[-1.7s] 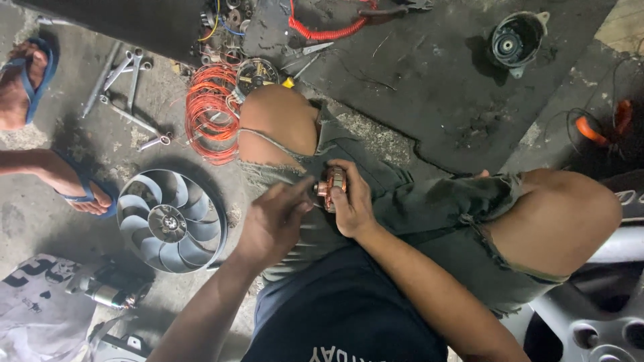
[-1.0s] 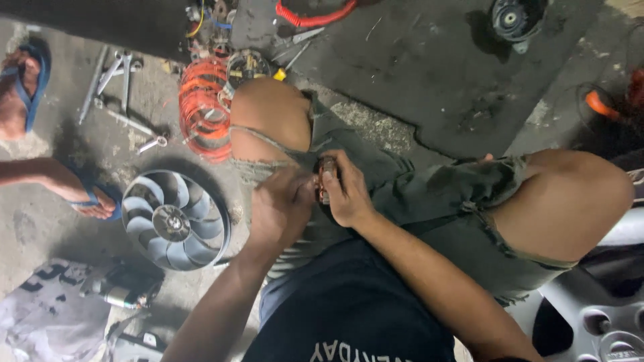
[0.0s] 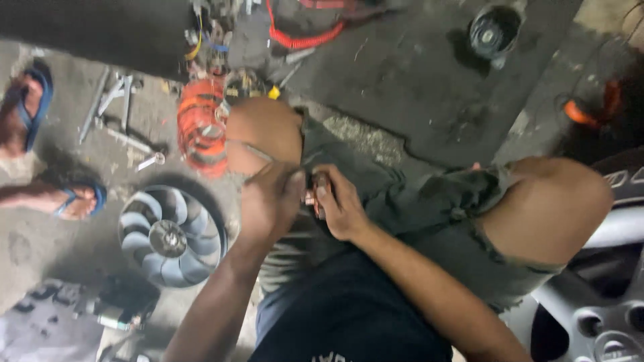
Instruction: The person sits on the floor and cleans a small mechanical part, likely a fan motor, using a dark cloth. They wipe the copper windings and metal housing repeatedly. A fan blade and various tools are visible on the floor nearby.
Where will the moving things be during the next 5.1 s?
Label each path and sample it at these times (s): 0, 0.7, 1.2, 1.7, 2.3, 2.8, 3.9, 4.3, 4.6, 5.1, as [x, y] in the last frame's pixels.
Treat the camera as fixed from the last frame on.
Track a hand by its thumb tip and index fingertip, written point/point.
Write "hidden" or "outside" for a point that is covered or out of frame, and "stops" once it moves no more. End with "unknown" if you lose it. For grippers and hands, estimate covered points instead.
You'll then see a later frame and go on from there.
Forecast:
copper-wound motor armature: [318, 195] [320, 195] [321, 193] [319, 201] [307, 204] [306, 217] stops
reddish sandpaper piece: hidden hidden hidden hidden hidden hidden hidden hidden [277, 186] [283, 219]
left hand: [299, 172]/[301, 174] [307, 193]/[309, 196] [308, 181]/[309, 183] [303, 170]/[301, 167] [289, 196]/[294, 194] [292, 174]/[291, 172] [293, 201]/[294, 200] [294, 201]/[295, 200] [278, 180]/[272, 171] [286, 213]/[281, 198]
right hand: [322, 185]/[312, 175] [325, 184]/[313, 177] [326, 184]/[316, 177] [317, 200]/[309, 184] [302, 231]/[304, 174] [305, 242]/[300, 190] [302, 242]/[301, 189] [299, 240]/[303, 187] [295, 238]/[301, 196] [303, 236]/[295, 193]

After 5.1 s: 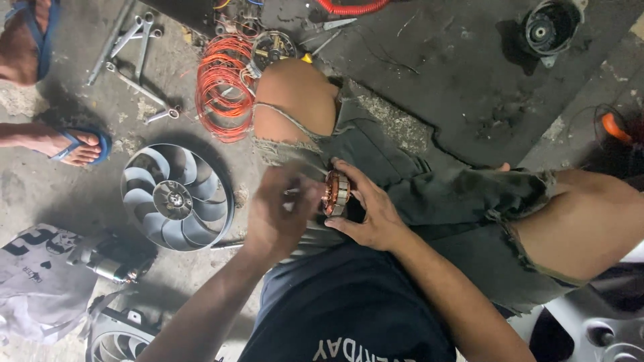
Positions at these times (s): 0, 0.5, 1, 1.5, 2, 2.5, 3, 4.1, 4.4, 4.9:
copper-wound motor armature: [336, 194] [335, 194] [365, 189] [387, 184] [390, 184] [389, 176] [404, 168] hidden hidden [411, 150]
reddish sandpaper piece: [312, 193] [305, 193] [352, 179] [368, 186] [370, 184] hidden hidden hidden hidden hidden
left hand: [317, 187]/[312, 170] [315, 198]/[294, 158] [343, 193]/[342, 205] [371, 194]/[369, 178] [370, 197]/[383, 176] [368, 167]/[361, 166] [388, 171]/[380, 181] [392, 145]/[382, 145] [386, 153]/[383, 151] [383, 160]/[376, 165]
right hand: [333, 213]/[328, 168] [324, 221]/[335, 165] [369, 186]/[353, 157] [402, 180]/[378, 152] [404, 174]/[389, 153] [404, 147]/[388, 147] [417, 147]/[410, 146] [418, 131]/[419, 136] [414, 135]/[399, 166] [419, 142]/[408, 134]

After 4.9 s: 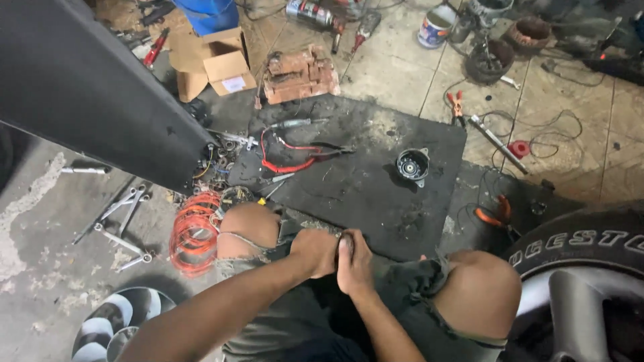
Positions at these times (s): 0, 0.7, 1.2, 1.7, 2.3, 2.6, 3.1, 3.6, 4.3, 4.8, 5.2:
copper-wound motor armature: [343, 246] [342, 239] [338, 259] [350, 272] [299, 277] [303, 273] [299, 276] [296, 273] stops
reddish sandpaper piece: hidden hidden hidden [321, 262] [272, 289] [285, 281] [281, 275] [280, 282] [273, 280] [267, 260] [272, 268]
left hand: [326, 259]/[321, 264] [330, 250]/[323, 252] [330, 279]/[322, 279] [342, 286]/[341, 252] [284, 286]/[279, 259] [286, 285]/[294, 254] [289, 265]/[291, 247] [292, 255]/[294, 249] [291, 266]/[288, 249] [286, 249]/[279, 232] [288, 250]/[282, 240]
right hand: [345, 238]/[341, 236] [347, 228]/[339, 236] [329, 264]/[332, 242] [350, 303]/[353, 254] [317, 258]/[300, 257] [317, 250]/[295, 257] [308, 250]/[294, 256] [302, 252]/[290, 260] [304, 250]/[291, 259] [302, 264]/[292, 253] [297, 272]/[290, 257]

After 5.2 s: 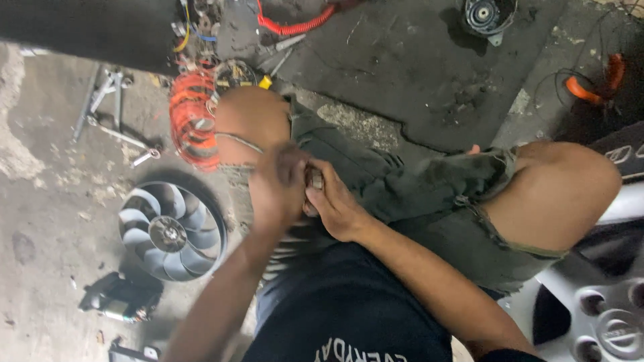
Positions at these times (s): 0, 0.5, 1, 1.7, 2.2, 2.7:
copper-wound motor armature: [313, 190] [356, 182] [369, 180] [362, 181] [362, 170] [374, 141]
reddish sandpaper piece: [291, 166] [314, 138] [389, 38] stops
left hand: [302, 158]/[293, 144] [308, 141]/[299, 110] [358, 175]/[358, 165] [330, 137]/[339, 134] [358, 124]/[348, 135] [360, 131]/[353, 159]
right hand: [315, 185]/[306, 163] [325, 209]/[379, 153] [358, 211]/[378, 153] [335, 214]/[382, 166] [341, 191]/[375, 143] [374, 134]/[385, 109]

